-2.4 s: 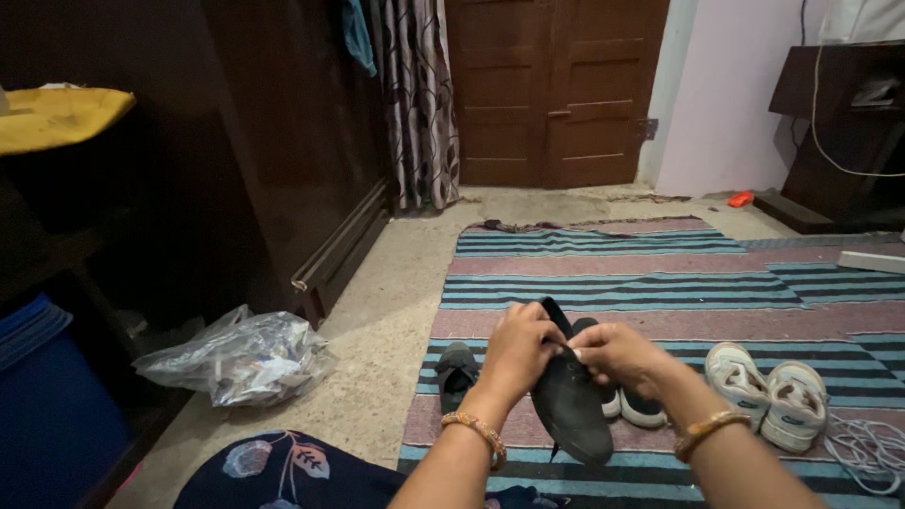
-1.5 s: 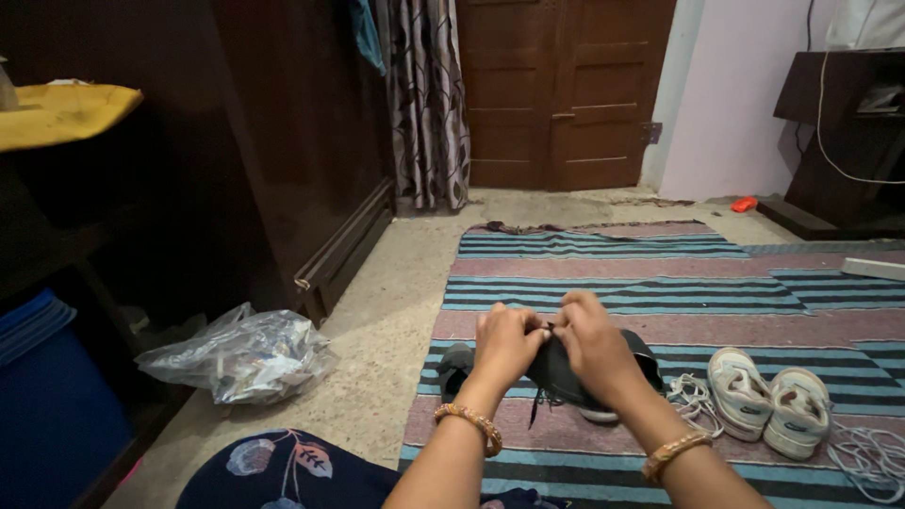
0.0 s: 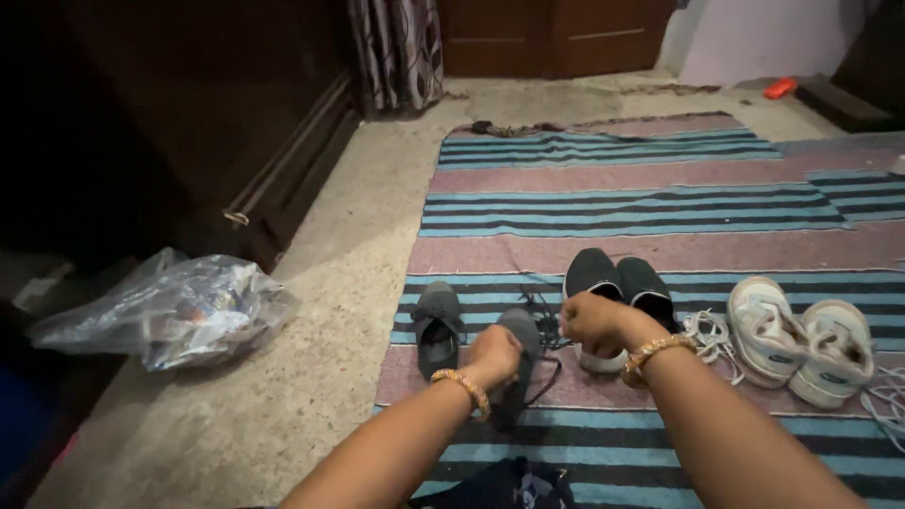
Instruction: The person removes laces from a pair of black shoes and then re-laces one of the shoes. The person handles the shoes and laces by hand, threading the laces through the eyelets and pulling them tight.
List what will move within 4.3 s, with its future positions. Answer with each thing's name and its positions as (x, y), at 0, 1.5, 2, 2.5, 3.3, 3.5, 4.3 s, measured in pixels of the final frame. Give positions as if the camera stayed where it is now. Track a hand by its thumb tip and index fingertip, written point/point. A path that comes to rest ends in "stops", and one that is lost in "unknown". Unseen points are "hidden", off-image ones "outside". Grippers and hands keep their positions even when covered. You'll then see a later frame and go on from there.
dark grey lace-up shoe: (515, 362) (512, 419) stops
left hand: (515, 347)/(521, 353) (507, 371)/(504, 381) (521, 394)/(524, 393) (520, 398)/(524, 376) (522, 402)/(516, 397) (527, 392)/(528, 390) (516, 397)/(517, 403)
right hand: (570, 333)/(575, 336) (536, 373)/(525, 383) (538, 379)/(533, 373) (532, 397)/(523, 389) (528, 394)/(525, 399) (532, 391)/(527, 396) (539, 397)/(538, 396)

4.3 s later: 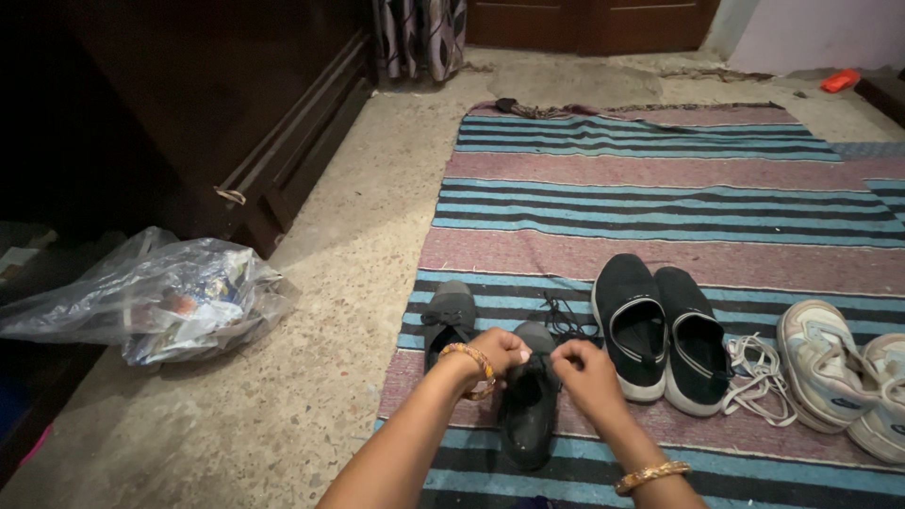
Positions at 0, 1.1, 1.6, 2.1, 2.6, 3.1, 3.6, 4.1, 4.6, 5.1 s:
dark grey lace-up shoe: (530, 396) (530, 396) (530, 396) (530, 396) (526, 390) (508, 347) (451, 326) (402, 318) stops
dark grey lace-up shoe: (448, 328) (448, 328) (448, 328) (448, 328) (448, 328) (437, 334) (406, 325) (359, 326) stops
left hand: (529, 355)/(530, 361) (487, 352)/(489, 359) (482, 355)/(484, 354) (479, 353)/(483, 347) (491, 345)/(466, 347) (412, 349)/(412, 347) (405, 361)/(393, 357) (346, 360)/(346, 356) (393, 324)/(385, 297) (519, 318)/(528, 289)
right hand: (557, 361)/(556, 359) (585, 382)/(590, 397) (587, 399)/(596, 416) (586, 400)/(595, 412) (532, 428)/(558, 449) (536, 378)/(546, 380) (461, 367)/(481, 358) (422, 345)/(428, 324) (438, 366)/(435, 347) (554, 318)/(560, 303)

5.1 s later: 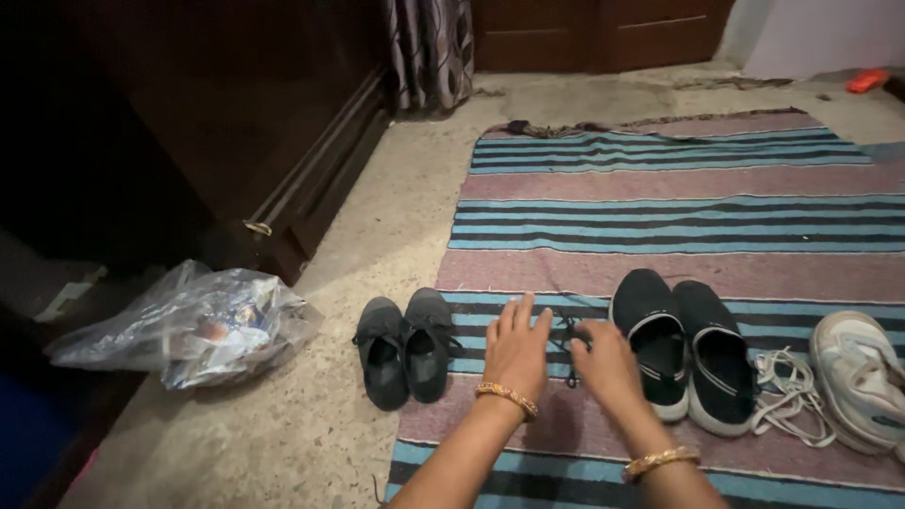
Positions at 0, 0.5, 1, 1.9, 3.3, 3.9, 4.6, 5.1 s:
black sneaker with white sole: (651, 339) (635, 325) (639, 336) (547, 404) (553, 409) stops
long black shoelace: (568, 344) (568, 344) (568, 344) (568, 344) (592, 365) (622, 294) (592, 338) (638, 355)
left hand: (538, 340)/(546, 310) (588, 372)/(597, 341) (614, 394)/(626, 361) (528, 377)/(522, 377) (573, 384)/(571, 359) (537, 315)/(544, 319) (533, 291)/(546, 292) (607, 327)/(620, 341)
right hand: (575, 340)/(580, 324) (621, 377)/(631, 352) (630, 372)/(632, 362) (546, 418)/(548, 422) (591, 366)/(593, 365) (758, 256)/(745, 266) (690, 304)/(706, 310) (706, 271)/(689, 268)

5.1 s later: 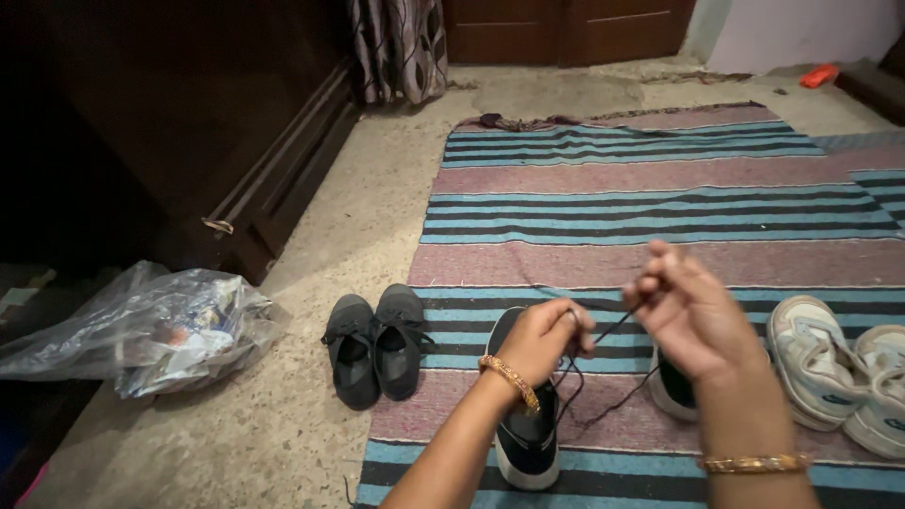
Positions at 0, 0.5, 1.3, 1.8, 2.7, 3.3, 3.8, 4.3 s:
black sneaker with white sole: (525, 399) (522, 384) (489, 316) (590, 253) (582, 278) (571, 275) (564, 278) (569, 286)
long black shoelace: (600, 339) (639, 366) (595, 345) (634, 335) (636, 338) (636, 357) (621, 356) (627, 361)
left hand: (576, 313)/(589, 327) (562, 376)/(527, 369) (560, 353)/(525, 338) (640, 351)/(601, 312) (498, 226)/(572, 199) (450, 227)/(555, 191) (458, 228)/(556, 195) (454, 224)/(562, 199)
right hand: (669, 256)/(654, 253) (691, 260)/(673, 262) (556, 255)/(553, 263) (638, 208)/(623, 203) (687, 221)/(668, 208) (648, 240)/(641, 241) (629, 240)/(632, 234) (626, 257)/(630, 253)

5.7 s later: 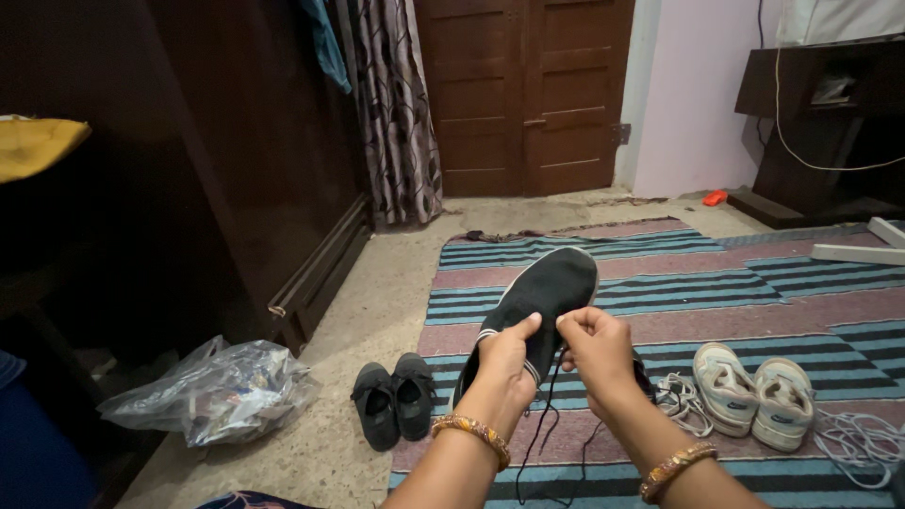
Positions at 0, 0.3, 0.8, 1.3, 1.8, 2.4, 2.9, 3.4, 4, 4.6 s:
long black shoelace: (547, 403) (545, 404) (539, 403) (543, 407) (540, 410) (553, 425) (550, 425) (548, 428) (547, 415) (547, 411)
left hand: (536, 313)/(537, 303) (534, 318)/(533, 307) (537, 306)/(540, 310) (554, 323)/(552, 330) (539, 319)/(543, 315) (545, 318)/(545, 319) (546, 331)/(545, 328) (538, 316)/(535, 324) (540, 320)/(546, 327) (543, 314)/(547, 324)
right hand: (559, 319)/(558, 326) (556, 317)/(554, 324) (554, 325)/(551, 332) (561, 334)/(557, 340) (557, 335)/(552, 338) (559, 333)/(562, 333) (555, 342)/(552, 348) (553, 334)/(553, 334) (551, 331)/(546, 334) (559, 326)/(556, 325)

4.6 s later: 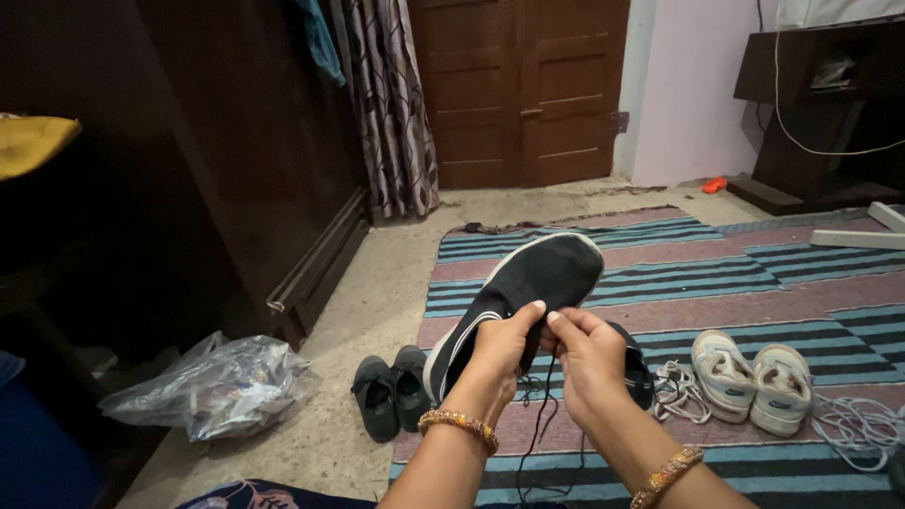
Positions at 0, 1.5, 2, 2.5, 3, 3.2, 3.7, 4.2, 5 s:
black sneaker with white sole: (512, 307) (475, 328) (446, 336) (432, 365) (509, 336) (513, 329) (503, 332) (495, 330) (497, 326)
long black shoelace: (544, 400) (588, 282) (578, 319) (568, 354) (558, 388) (565, 391) (562, 392) (570, 391) (544, 388)
left hand: (540, 303)/(544, 314) (512, 324)/(501, 325) (486, 334)/(472, 351) (469, 346)/(451, 351) (504, 319)/(517, 321) (503, 309)/(522, 314) (506, 303)/(535, 311) (499, 300)/(527, 304) (502, 298)/(518, 301)
right hand: (556, 315)/(553, 315) (684, 231)/(681, 228) unknown

